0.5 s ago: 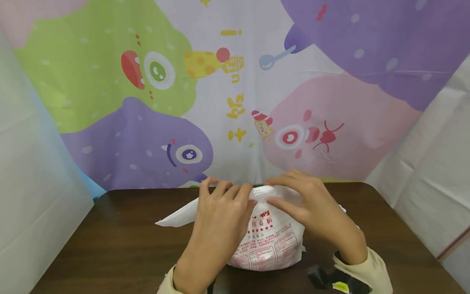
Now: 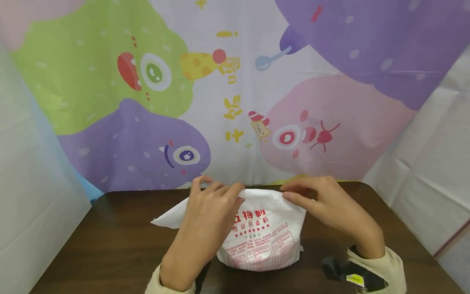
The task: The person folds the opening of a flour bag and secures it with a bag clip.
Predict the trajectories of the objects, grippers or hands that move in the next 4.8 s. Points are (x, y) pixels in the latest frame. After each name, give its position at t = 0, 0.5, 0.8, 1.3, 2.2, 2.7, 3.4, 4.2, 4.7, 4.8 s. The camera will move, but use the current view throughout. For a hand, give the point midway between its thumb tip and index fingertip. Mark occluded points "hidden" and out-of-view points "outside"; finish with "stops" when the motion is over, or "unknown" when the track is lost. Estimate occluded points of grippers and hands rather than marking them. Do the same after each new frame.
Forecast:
white flour bag with red print: (253, 226) (253, 227) (253, 227) (253, 228) (250, 227) (240, 229) (240, 229) (239, 229) (240, 230) (243, 230)
left hand: (236, 197) (237, 196) (245, 200) (245, 202) (241, 190) (233, 191) (232, 192) (231, 195) (229, 197) (229, 198)
right hand: (278, 194) (274, 202) (263, 198) (256, 202) (264, 193) (261, 198) (277, 206) (280, 209) (252, 201) (252, 202)

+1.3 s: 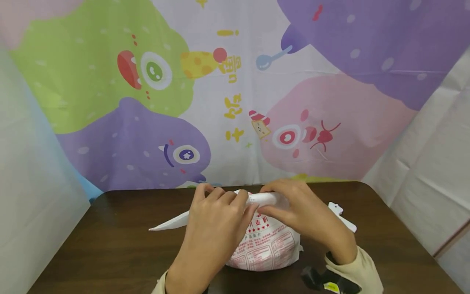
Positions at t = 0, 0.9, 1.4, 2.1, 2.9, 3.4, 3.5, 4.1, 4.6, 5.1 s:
white flour bag with red print: (253, 228) (251, 226) (240, 228) (240, 228) (240, 229) (241, 230) (244, 230) (242, 232) stops
left hand: (246, 202) (242, 190) (233, 191) (232, 192) (232, 195) (229, 196) (229, 198) (233, 201) (232, 199) (228, 200)
right hand: (257, 201) (265, 193) (262, 198) (277, 206) (280, 209) (253, 201) (252, 201) (252, 203) (258, 203) (263, 206)

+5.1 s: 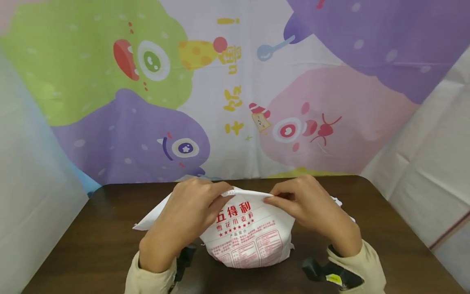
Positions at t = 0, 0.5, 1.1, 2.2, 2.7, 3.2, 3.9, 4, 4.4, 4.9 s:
left hand: (229, 194) (230, 194) (235, 197) (231, 191) (216, 196) (211, 198) stops
right hand: (264, 200) (250, 193) (244, 195) (278, 203) (277, 203) (281, 203) (304, 187) (306, 186) (313, 185) (318, 185)

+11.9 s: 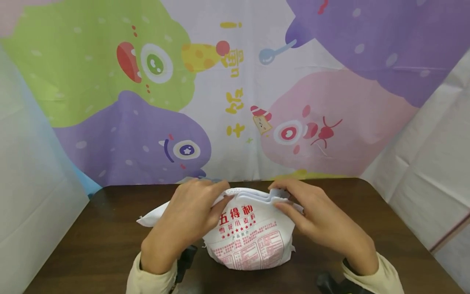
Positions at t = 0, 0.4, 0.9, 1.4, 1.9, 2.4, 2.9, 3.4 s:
white plastic bag clip: (269, 200) (267, 200) (274, 199) (282, 186) (277, 187) (285, 182) (274, 179) (252, 189)
right hand: (268, 196) (266, 196) (276, 194) (286, 185) (283, 188) (290, 190) (282, 188) (262, 193)

